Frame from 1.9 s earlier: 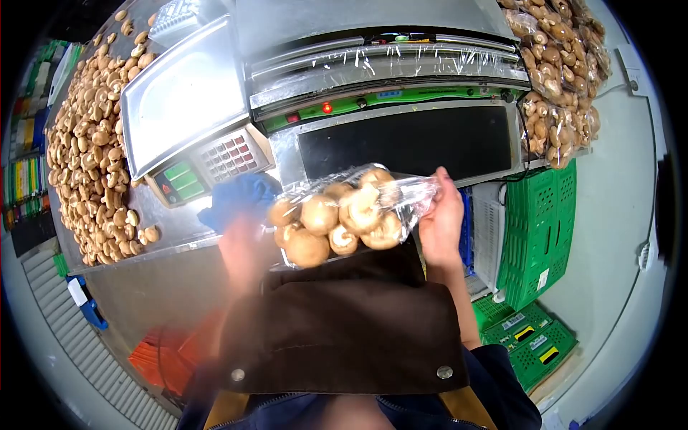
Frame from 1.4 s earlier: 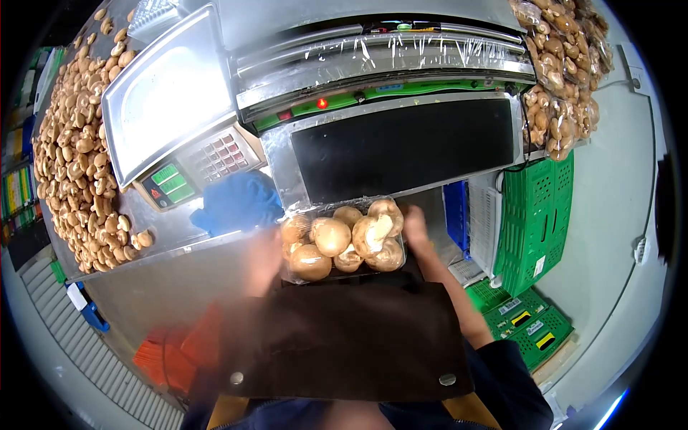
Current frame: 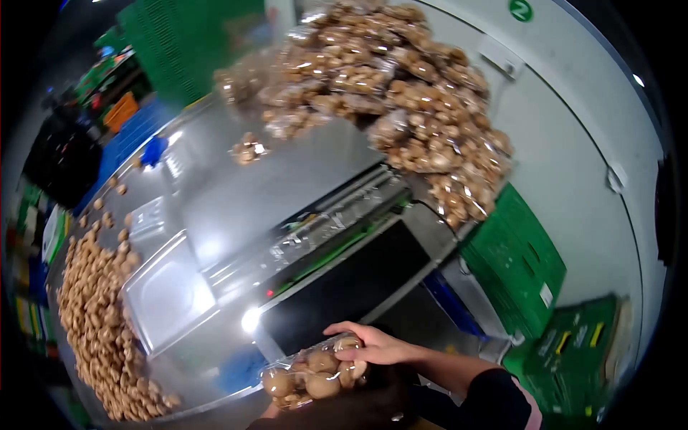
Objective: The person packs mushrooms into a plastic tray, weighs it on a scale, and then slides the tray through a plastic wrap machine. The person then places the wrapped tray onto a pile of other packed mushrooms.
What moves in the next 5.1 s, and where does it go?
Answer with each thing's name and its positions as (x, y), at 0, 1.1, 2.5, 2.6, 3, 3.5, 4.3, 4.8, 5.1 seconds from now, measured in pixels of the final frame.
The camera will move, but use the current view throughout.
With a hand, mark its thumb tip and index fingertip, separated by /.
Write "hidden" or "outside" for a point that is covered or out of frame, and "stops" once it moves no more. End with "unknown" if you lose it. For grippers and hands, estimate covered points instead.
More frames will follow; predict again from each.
clear plastic mushroom tray: hidden hidden hidden hidden hidden hidden (144, 225) (138, 231) (105, 257)
left hand: (301, 351)/(328, 344) (234, 358)/(233, 354) (144, 337)/(130, 322) (144, 335)/(131, 320) (146, 352)/(135, 343) (158, 357)/(149, 346) (174, 398)/(165, 386) (129, 379)/(121, 373) (116, 380)/(108, 374)
right hand: (339, 355)/(327, 334) (434, 205)/(433, 200) (126, 278)/(135, 269) (128, 289)/(136, 278) (121, 332)/(123, 318) (132, 323)/(132, 308) (149, 235)/(137, 211) (144, 239)/(129, 218) (98, 256)/(99, 249)

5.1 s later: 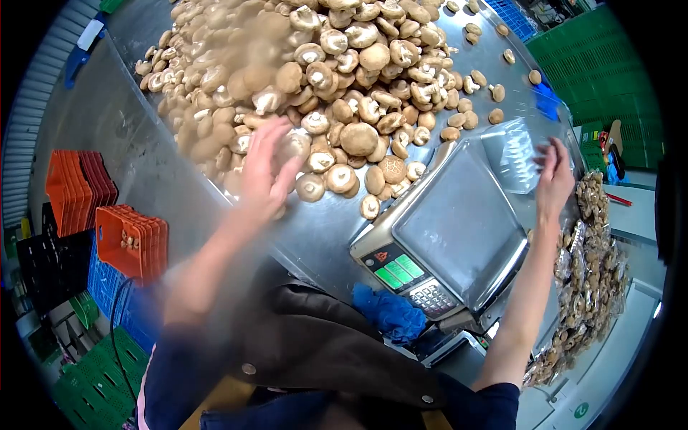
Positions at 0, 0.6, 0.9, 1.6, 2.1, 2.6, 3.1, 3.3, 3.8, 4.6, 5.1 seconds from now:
clear plastic mushroom tray: (525, 140) (308, 243) (317, 186) (335, 184) (453, 226) (467, 251) (478, 262) (478, 262) (478, 262) (528, 313) (541, 328)
large mushroom with white underside: hidden hidden hidden (369, 187) (486, 248) (485, 272) (504, 305) (407, 286) hidden hidden hidden
left hand: (297, 159)/(295, 129) (283, 255)/(291, 258) (287, 197)/(291, 189) (292, 188)/(301, 191) (417, 234)/(420, 218) (423, 242)/(432, 217) (446, 276)/(451, 253) (392, 259)/(404, 256) (378, 209)/(381, 188) (515, 293)/(514, 288) (536, 315)/(535, 309)
right hand: (542, 152)/(542, 141) (348, 263)/(357, 245) (354, 204)/(359, 191) (375, 207)/(382, 189) (470, 263)/(480, 249) (467, 297)/(479, 282) (486, 315)/(523, 307) (382, 333)/(424, 302) (481, 306)/(489, 298) (527, 335)/(537, 323) (536, 345)/(542, 337)

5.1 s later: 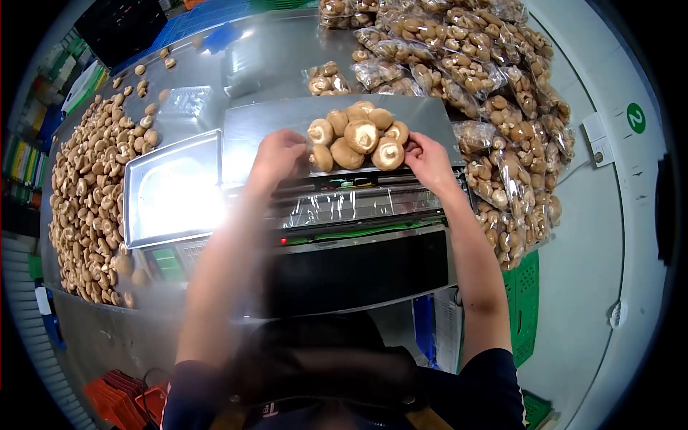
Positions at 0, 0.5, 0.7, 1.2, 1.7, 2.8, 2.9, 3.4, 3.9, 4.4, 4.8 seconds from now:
clear plastic mushroom tray: (356, 138) (358, 139) (358, 139) (358, 141) (364, 268) (281, 387) (281, 386) (339, 329) (559, 226) (539, 210) hidden
sheet of clear plastic wrap: (344, 206) (350, 207) (358, 214) (354, 143) (365, 249) (277, 384) (277, 381) (328, 325) (557, 226) hidden hidden
left hand: (301, 146)/(302, 142) (280, 211)/(303, 194) (247, 249)/(251, 246) (310, 126)/(300, 115) (301, 243)/(297, 251) (279, 319)/(296, 327) (286, 330)/(316, 339) (357, 312)/(370, 306) (363, 305)/(370, 306) (287, 275)/(290, 275) (177, 278)/(179, 274)
right hand: (405, 155)/(401, 138) (430, 193)/(418, 184) (470, 227)/(462, 223) (402, 123)/(407, 124) (421, 247)/(420, 253) (263, 349)/(259, 345) (276, 353)/(269, 348) (380, 311)/(369, 293) (566, 248)/(552, 241) (551, 253)/(553, 251) (447, 184)/(442, 172)

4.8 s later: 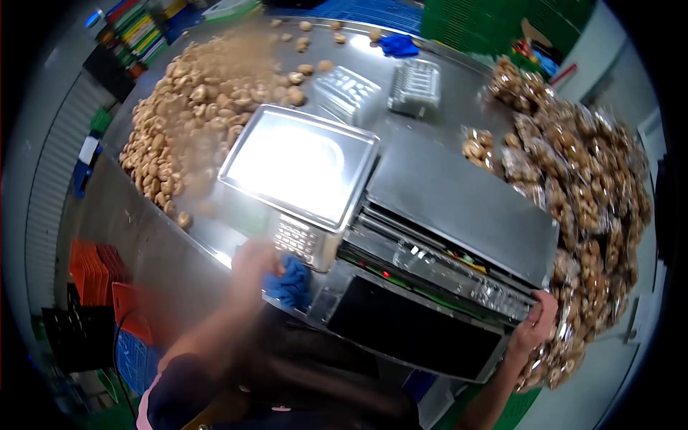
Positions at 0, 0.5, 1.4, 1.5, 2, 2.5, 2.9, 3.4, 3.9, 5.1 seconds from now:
clear plastic mushroom tray: (349, 91) (349, 91) (338, 88) (340, 88) (336, 87) (333, 87) (226, 92) (191, 223) (212, 174) (259, 162)
left hand: (270, 249)/(273, 246) (203, 221)/(208, 199) (216, 144)/(218, 131) (233, 125)/(232, 120) (254, 126)/(254, 126) (131, 199)/(128, 200) (148, 198)/(144, 184) (169, 226)/(172, 229) (191, 177)/(198, 174) (225, 169)/(232, 157)
right hand: (537, 307)/(539, 294) (293, 145)/(297, 129) (334, 105)/(349, 73) (337, 105)/(351, 74) unknown

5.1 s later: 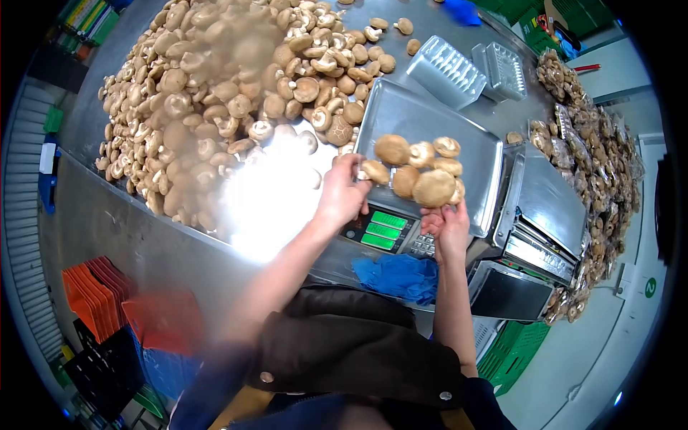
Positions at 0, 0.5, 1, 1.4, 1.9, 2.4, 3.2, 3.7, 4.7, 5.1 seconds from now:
clear plastic mushroom tray: (414, 172) (428, 179) (427, 179) (427, 179) (427, 179) (427, 179) (427, 179) (427, 179) (437, 186) (541, 221)
brown mushroom: hidden hidden hidden (356, 190) (379, 175) hidden hidden hidden hidden hidden
small brown mushroom with stem: (446, 147) (460, 156) (468, 160) (468, 160) (465, 136) (428, 182) hidden hidden hidden hidden
left hand: (367, 183)/(364, 161) (293, 197)/(282, 172) (238, 226)/(232, 206) (361, 199)/(358, 172) (386, 186)/(381, 158) (275, 227)/(269, 202) (389, 214)/(393, 186) (439, 161)/(429, 143) (382, 191)/(389, 140) (524, 229)/(528, 184)
right hand: (446, 201)/(444, 190) (456, 217)/(457, 203) (496, 198)/(495, 184) (495, 203)/(495, 190) (459, 144)/(464, 123) (432, 194)/(432, 167) (395, 239)/(401, 207) (436, 182)/(443, 155) (457, 219)/(484, 168) (552, 251)/(567, 209)

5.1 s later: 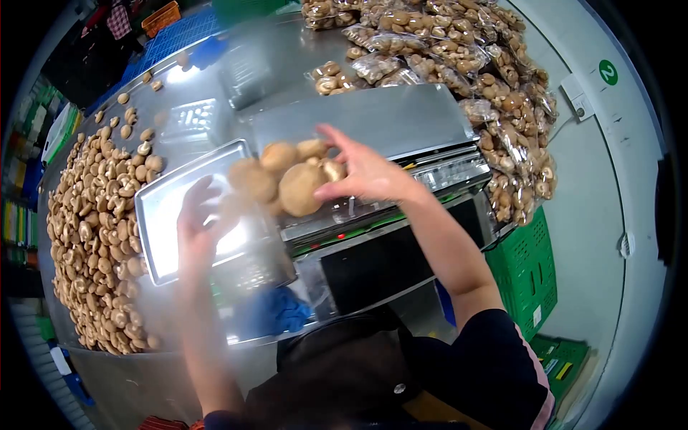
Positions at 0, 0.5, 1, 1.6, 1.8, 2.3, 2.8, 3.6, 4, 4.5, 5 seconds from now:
clear plastic mushroom tray: (285, 181) (395, 127) (402, 124) (405, 140) (445, 174) (408, 257) (366, 329) (423, 317) (558, 186) (551, 166) (552, 168)
sheet of clear plastic wrap: hidden (409, 186) (411, 183) (391, 133) (429, 172) (403, 257) (363, 330) (406, 318) (555, 186) (550, 166) (551, 168)
left hand: (235, 221)/(211, 178) (349, 161)/(332, 130) (347, 212)/(354, 206) (350, 128)/(338, 131) (379, 151)/(377, 166) (341, 256)/(336, 268) (330, 328)/(325, 333) (447, 309)/(449, 294) (447, 268)/(445, 268) (449, 255)/(441, 256) (452, 258)/(448, 256)
right hand: (318, 198)/(320, 129) (435, 136)/(427, 99) (480, 171)/(474, 166) (432, 107)/(430, 112) (473, 142)/(475, 156) (450, 224)/(450, 234) (389, 307)/(385, 311) (445, 314)/(439, 279) (578, 208)/(570, 199) (567, 172)/(567, 180) (563, 179)/(561, 187)

